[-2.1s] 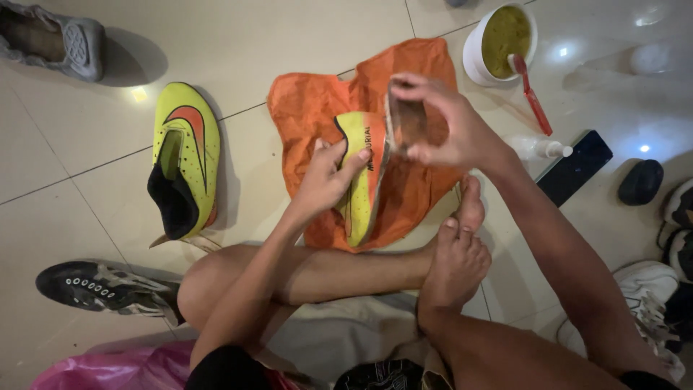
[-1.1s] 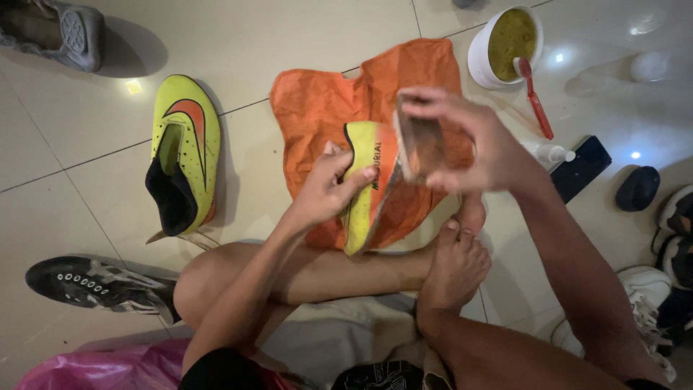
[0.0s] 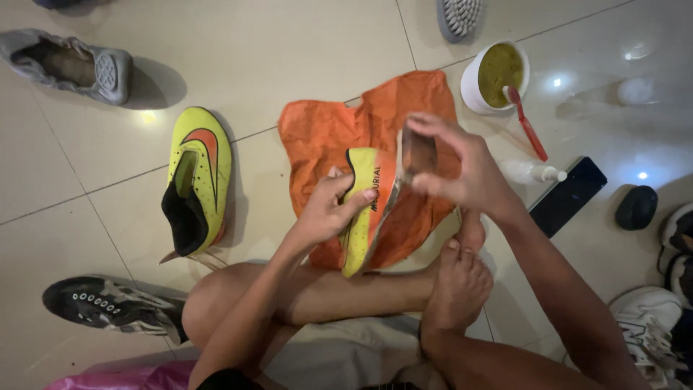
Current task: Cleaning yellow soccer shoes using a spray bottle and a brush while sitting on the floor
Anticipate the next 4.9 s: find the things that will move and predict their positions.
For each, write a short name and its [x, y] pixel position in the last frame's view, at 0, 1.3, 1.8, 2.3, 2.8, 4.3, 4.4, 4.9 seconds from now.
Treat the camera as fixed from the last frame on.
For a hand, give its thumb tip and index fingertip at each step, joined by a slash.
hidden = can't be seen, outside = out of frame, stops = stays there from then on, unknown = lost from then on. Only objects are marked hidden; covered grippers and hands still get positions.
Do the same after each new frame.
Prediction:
yellow and orange soccer shoe: [367, 209] [366, 208] [367, 209] [362, 212] [354, 211] [348, 198] stops
brown wooden shoe brush: [417, 156] [415, 152] [418, 156] [409, 154] [399, 163] [377, 198] [382, 185] [386, 177]
left hand: [371, 194]/[357, 208] [374, 198]/[360, 211] [374, 203]/[360, 213] [374, 196]/[361, 210] [367, 180]/[358, 200] [356, 161]/[351, 174] [357, 163]/[351, 174] [358, 162]/[351, 165]
right hand: [407, 194]/[406, 131] [406, 195]/[416, 107] [415, 185]/[421, 107] [398, 194]/[407, 106] [387, 207]/[397, 122] [364, 228]/[361, 168] [368, 216]/[365, 155] [376, 211]/[375, 149]

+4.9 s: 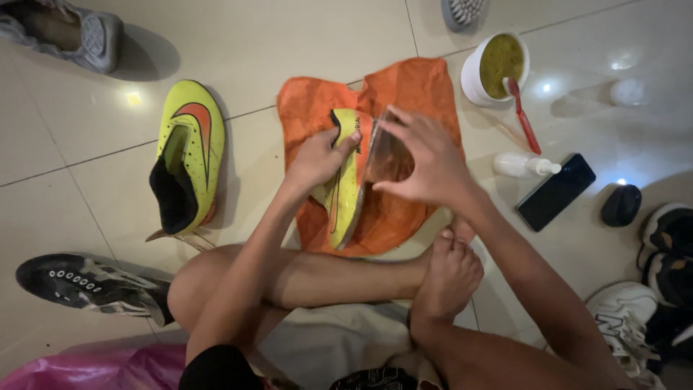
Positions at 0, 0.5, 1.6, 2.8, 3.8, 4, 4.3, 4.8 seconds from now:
brown wooden shoe brush: [388, 155] [386, 153] [384, 160] [380, 212] [386, 186] [381, 214] [390, 163] [398, 129]
right hand: [374, 191]/[379, 125] [371, 187]/[375, 130] [371, 193]/[372, 136] [369, 241]/[369, 184] [371, 224]/[375, 165] [368, 241]/[369, 187] [376, 199]/[380, 138] [386, 169]/[388, 106]

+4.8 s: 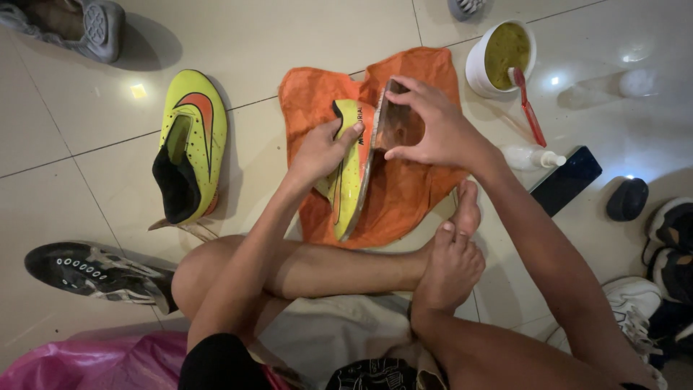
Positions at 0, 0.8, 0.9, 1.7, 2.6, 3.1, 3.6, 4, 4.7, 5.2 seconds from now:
yellow and orange soccer shoe: [352, 170] [351, 171] [351, 171] [353, 166] [355, 157] stops
brown wooden shoe brush: [398, 121] [375, 200] [374, 208] [374, 206] [377, 210] [387, 202] [390, 202] [389, 177] [386, 193] [383, 200]
left hand: [362, 131]/[354, 147] [361, 132]/[354, 147] [362, 132]/[354, 146] [366, 131]/[357, 147] [357, 114]/[350, 130] [360, 114]/[347, 128] [361, 112]/[341, 120] [360, 128]/[342, 119] [354, 142]/[343, 118] [353, 142]/[343, 123]
right hand: [387, 163]/[389, 98] [364, 228]/[366, 173] [363, 235]/[363, 180] [361, 237]/[363, 181] [372, 238]/[363, 189] [379, 235]/[371, 180] [381, 231]/[372, 180] [379, 210]/[377, 156] [380, 223]/[371, 172] [382, 230]/[369, 182]

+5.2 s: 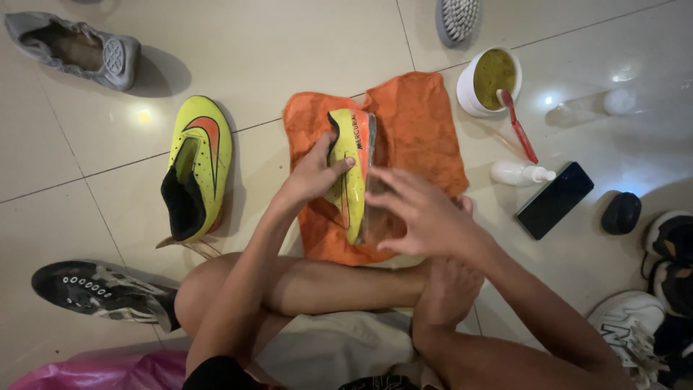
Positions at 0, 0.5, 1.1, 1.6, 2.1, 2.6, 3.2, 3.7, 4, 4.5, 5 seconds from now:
brown wooden shoe brush: [382, 218] [376, 223] [372, 222] [374, 213] [376, 212] [373, 208] [374, 203] [374, 206] [370, 227] [371, 218] [370, 221]
right hand: [382, 246]/[368, 200] [375, 247]/[356, 196] [370, 251]/[349, 198] [372, 244]/[350, 191] [374, 243]/[354, 190] [370, 239]/[355, 180] [371, 233]/[361, 176] [370, 240]/[359, 182] [367, 252]/[346, 198] stops

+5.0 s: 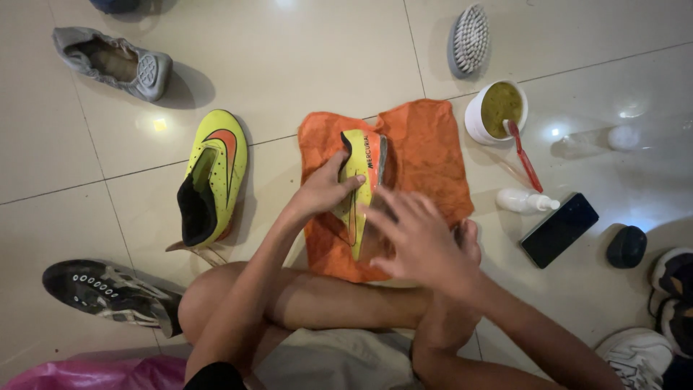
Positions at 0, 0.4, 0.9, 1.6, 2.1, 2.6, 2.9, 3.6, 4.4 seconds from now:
brown wooden shoe brush: [379, 236] [375, 249] [381, 241] [385, 209] [393, 174] [398, 164] [399, 180] [394, 150] [392, 161]
right hand: [374, 266]/[357, 208] [373, 274]/[355, 217] [377, 267]/[360, 210] [381, 242]/[380, 191] [388, 208]/[385, 158] [392, 200]/[386, 150] [398, 213]/[388, 164] [388, 187]/[380, 135] [373, 193]/[366, 149]

